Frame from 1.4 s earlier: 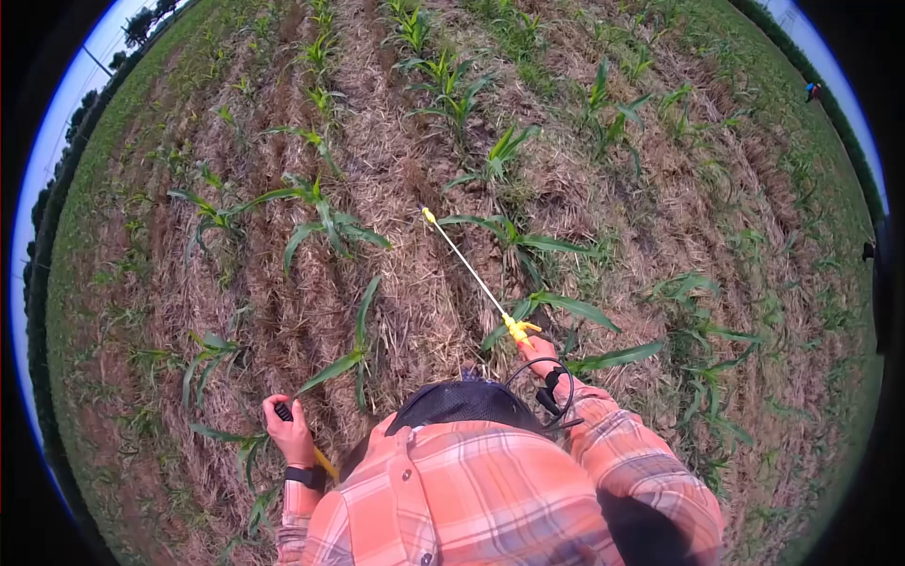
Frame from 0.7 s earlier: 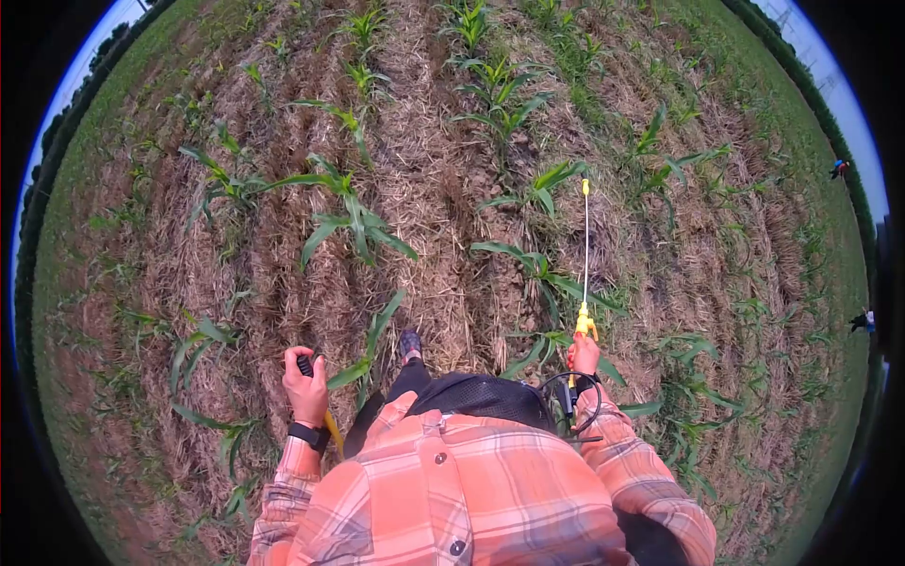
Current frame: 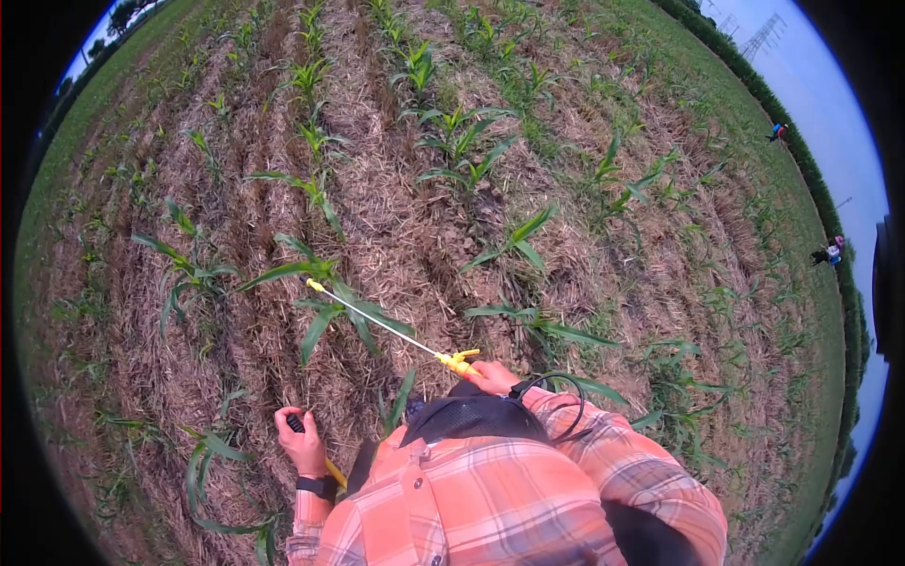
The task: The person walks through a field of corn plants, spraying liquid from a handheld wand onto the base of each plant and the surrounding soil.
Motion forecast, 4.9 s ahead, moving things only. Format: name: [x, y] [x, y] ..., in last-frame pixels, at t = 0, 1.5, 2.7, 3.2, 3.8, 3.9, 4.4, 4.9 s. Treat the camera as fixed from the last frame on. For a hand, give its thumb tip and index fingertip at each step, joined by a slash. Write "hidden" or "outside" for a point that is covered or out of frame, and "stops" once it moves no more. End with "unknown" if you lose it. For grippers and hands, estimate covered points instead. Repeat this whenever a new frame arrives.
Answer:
yellow and silver spray wand: [414, 342] [531, 202] [352, 172] [455, 115] [457, 100] [436, 96] [341, 91] [348, 80]
yellow pump lever with black grip: [318, 454] [298, 264] [248, 187] [291, 115] [297, 97] [292, 101] [273, 85] [269, 75]
left hand: [306, 417]/[298, 416] [296, 233]/[289, 230] [249, 168]/[244, 166] [294, 103]/[289, 101] [300, 88]/[297, 86] [296, 91]/[293, 90] [277, 78]/[274, 77] [270, 69]/[267, 68]
right hand: [467, 376]/[469, 374] [531, 237]/[528, 246] [399, 181]/[404, 185] [464, 140]/[464, 146] [460, 119]/[460, 127] [443, 116]/[445, 122] [370, 92]/[375, 97] [375, 81]/[381, 87]

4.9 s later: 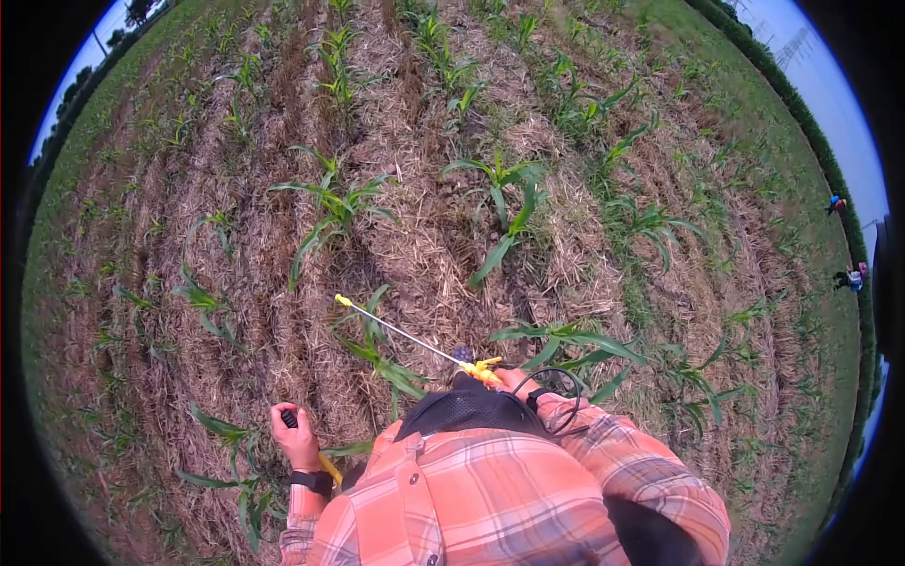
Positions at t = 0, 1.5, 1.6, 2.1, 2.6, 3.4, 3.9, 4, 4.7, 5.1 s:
yellow and silver spray wand: [433, 350] [458, 182] [433, 182] [386, 173] [474, 123] [510, 94] [415, 70] [397, 72] [393, 58] [448, 46]
yellow pump lever with black grip: [312, 447] [281, 251] [280, 240] [283, 193] [319, 133] [313, 103] [288, 81] [287, 81] [316, 36] [332, 24]
left hand: [302, 412]/[295, 412] [282, 225]/[277, 223] [279, 214]/[274, 211] [280, 171]/[276, 169] [320, 117]/[315, 115] [314, 93]/[310, 91] [290, 75]/[287, 73] [290, 75]/[286, 73] [317, 31]/[314, 29] [334, 20]/[332, 18]
right hand: [486, 385]/[491, 380] [475, 221]/[476, 230] [460, 220]/[462, 228] [431, 189]/[435, 195] [490, 152]/[490, 158] [506, 119]/[504, 124] [426, 87]/[427, 92] [413, 86]/[416, 91] [417, 66]/[421, 71] [456, 59]/[457, 64]

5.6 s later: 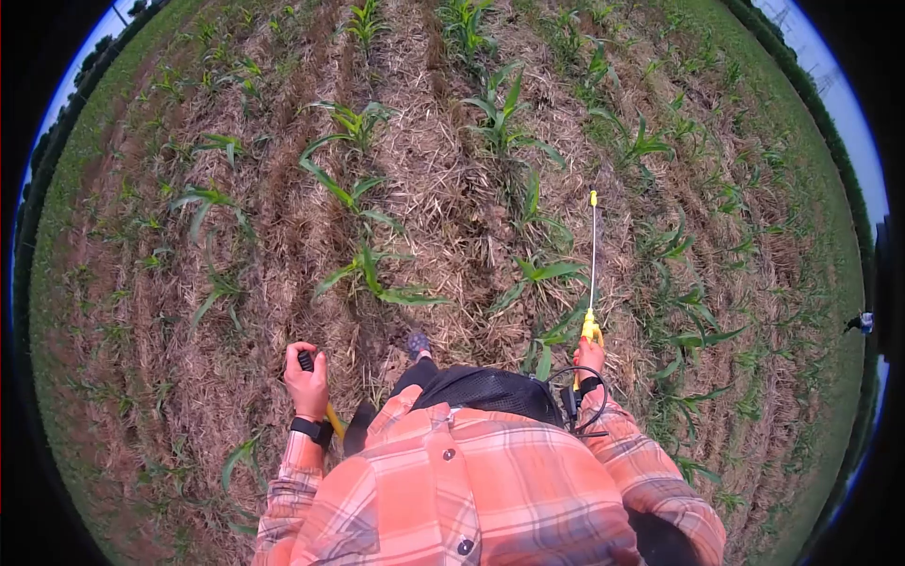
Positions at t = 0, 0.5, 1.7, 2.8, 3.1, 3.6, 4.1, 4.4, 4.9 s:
yellow and silver spray wand: [593, 286] [463, 237] [545, 151] [407, 109] [378, 106] [436, 66] [511, 44] [527, 41] [462, 28]
yellow pump lever with black grip: [322, 396] [283, 342] [313, 184] [271, 119] [274, 110] [307, 57] [328, 23] [333, 19] [336, 7]
left hand: [320, 357]/[312, 354] [281, 305]/[273, 303] [314, 155]/[309, 151] [278, 103]/[274, 101] [280, 96]/[276, 95] [314, 48]/[311, 46] [334, 16]/[331, 14] [340, 13]/[337, 10] [343, 2]/[340, 1]
right hand: [584, 336]/[579, 347] [489, 291]/[492, 298] [544, 190]/[542, 200] [436, 131]/[443, 136] [419, 114]/[426, 119] [452, 85]/[456, 92] [501, 61]/[497, 67] [514, 57]/[510, 62] [460, 43]/[459, 47]

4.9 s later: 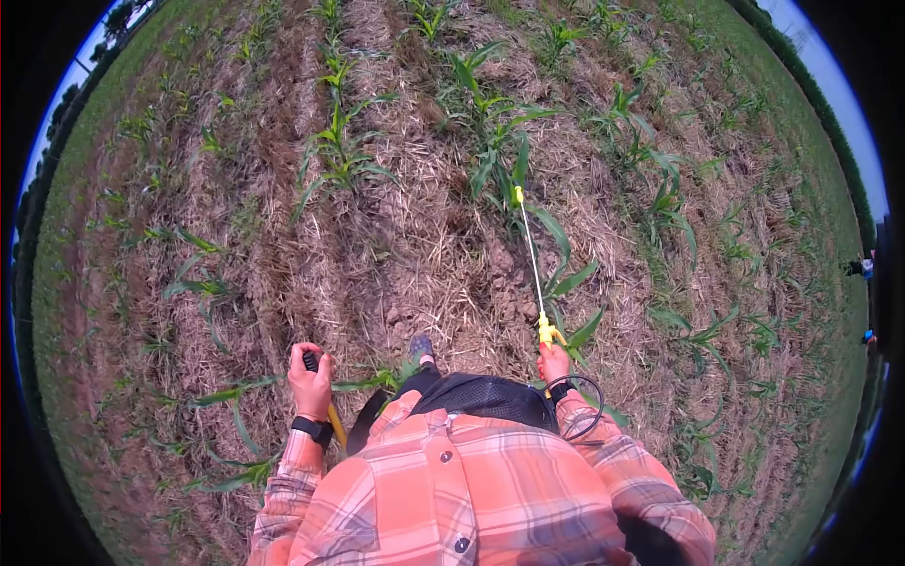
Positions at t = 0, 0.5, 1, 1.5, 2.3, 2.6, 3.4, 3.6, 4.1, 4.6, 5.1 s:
yellow and silver spray wand: [539, 287] [417, 274] [423, 218] [525, 154] [440, 114] [384, 131] [465, 100] [493, 93] [514, 82] [411, 80] [399, 66]
yellow pump lever with black grip: [327, 398] [289, 341] [281, 278] [311, 203] [290, 164] [287, 167] [277, 148] [275, 147] [272, 151] [284, 106] [308, 77]
left hand: [325, 354]/[317, 353] [288, 303]/[280, 301] [278, 242]/[271, 238] [315, 173]/[308, 168] [294, 143]/[289, 141] [290, 146]/[285, 144] [281, 129]/[277, 126] [281, 127]/[276, 125] [278, 131]/[273, 128] [288, 92]/[284, 90] [311, 66]/[307, 65]
right hand: [542, 343]/[541, 353] [470, 317]/[476, 316] [468, 256]/[473, 257] [534, 203]/[534, 211] [460, 150]/[467, 160] [427, 153]/[433, 158] [475, 136]/[477, 144] [496, 128]/[495, 137] [507, 114]/[505, 124] [433, 105]/[438, 112] [431, 79]/[435, 85]

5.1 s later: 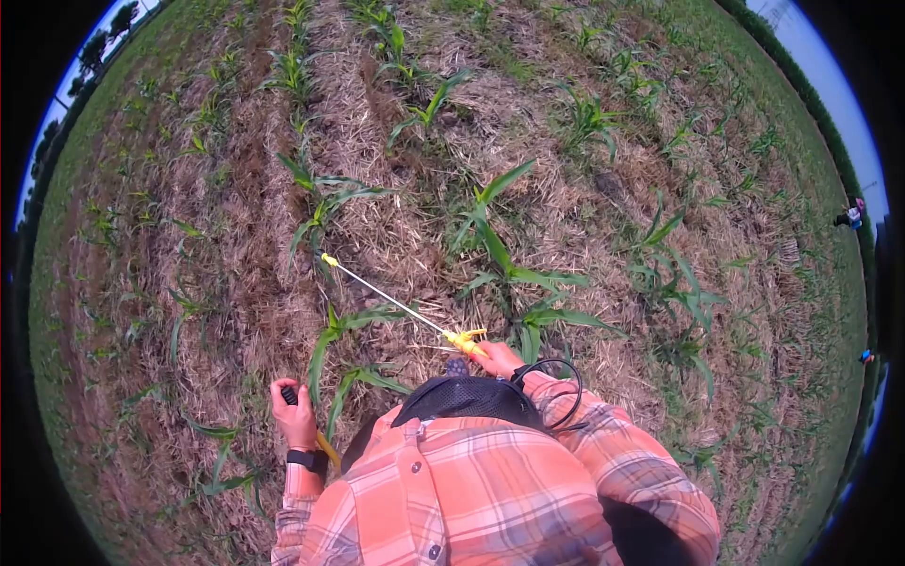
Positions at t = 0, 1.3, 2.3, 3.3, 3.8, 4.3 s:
yellow and silver spray wand: [417, 316] [410, 199] [422, 150] [400, 93] [319, 110] [389, 71]
yellow pump lever with black grip: [311, 426] [238, 309] [250, 200] [228, 148] [228, 135] [250, 92]
left hand: [300, 388]/[294, 388] [238, 278]/[232, 276] [252, 175]/[246, 174] [232, 132]/[227, 131] [230, 122]/[226, 121] [251, 81]/[247, 79]
right hand: [471, 357]/[474, 353] [436, 244]/[442, 252] [449, 183]/[455, 189] [411, 121]/[415, 128] [355, 112]/[361, 116] [406, 87]/[412, 93]

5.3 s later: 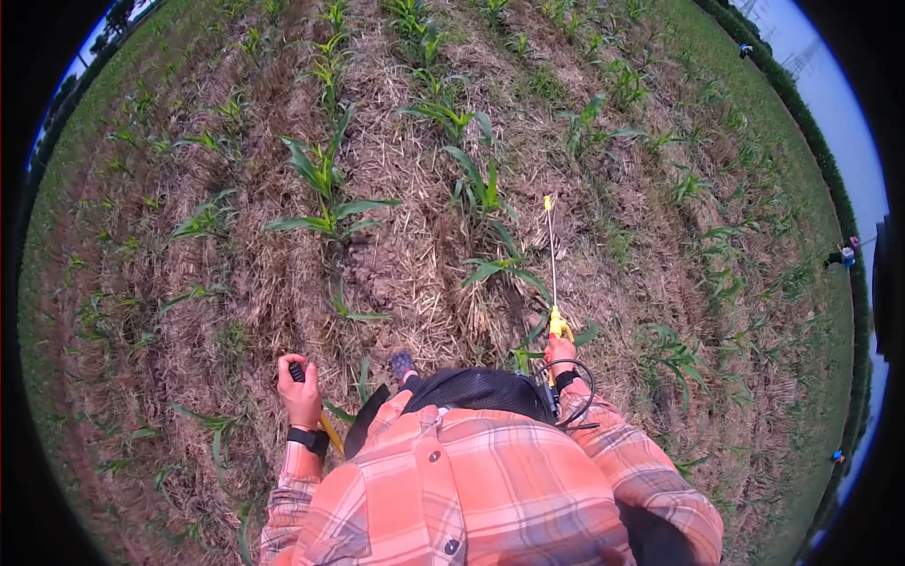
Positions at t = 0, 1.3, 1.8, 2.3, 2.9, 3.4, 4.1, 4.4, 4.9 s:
yellow and silver spray wand: [554, 283] [451, 197] [543, 165] [508, 136] [373, 130] [388, 114] [496, 78] [499, 73] [404, 59]
yellow pump lever with black grip: [317, 406] [289, 267] [302, 229] [284, 183] [271, 171] [275, 148] [308, 87] [301, 83] [281, 75]
left hand: [312, 365]/[303, 363] [287, 233]/[280, 230] [300, 199]/[294, 195] [286, 160]/[280, 158] [273, 149]/[266, 146] [273, 131]/[266, 128] [312, 75]/[307, 74] [305, 72]/[300, 71] [285, 66]/[281, 65]
right hand: [551, 333]/[548, 344] [481, 242]/[485, 248] [541, 206]/[539, 217] [507, 172]/[506, 182] [416, 147]/[424, 154] [422, 130]/[428, 139] [495, 103]/[494, 110] [495, 94]/[491, 101] [421, 74]/[422, 81]

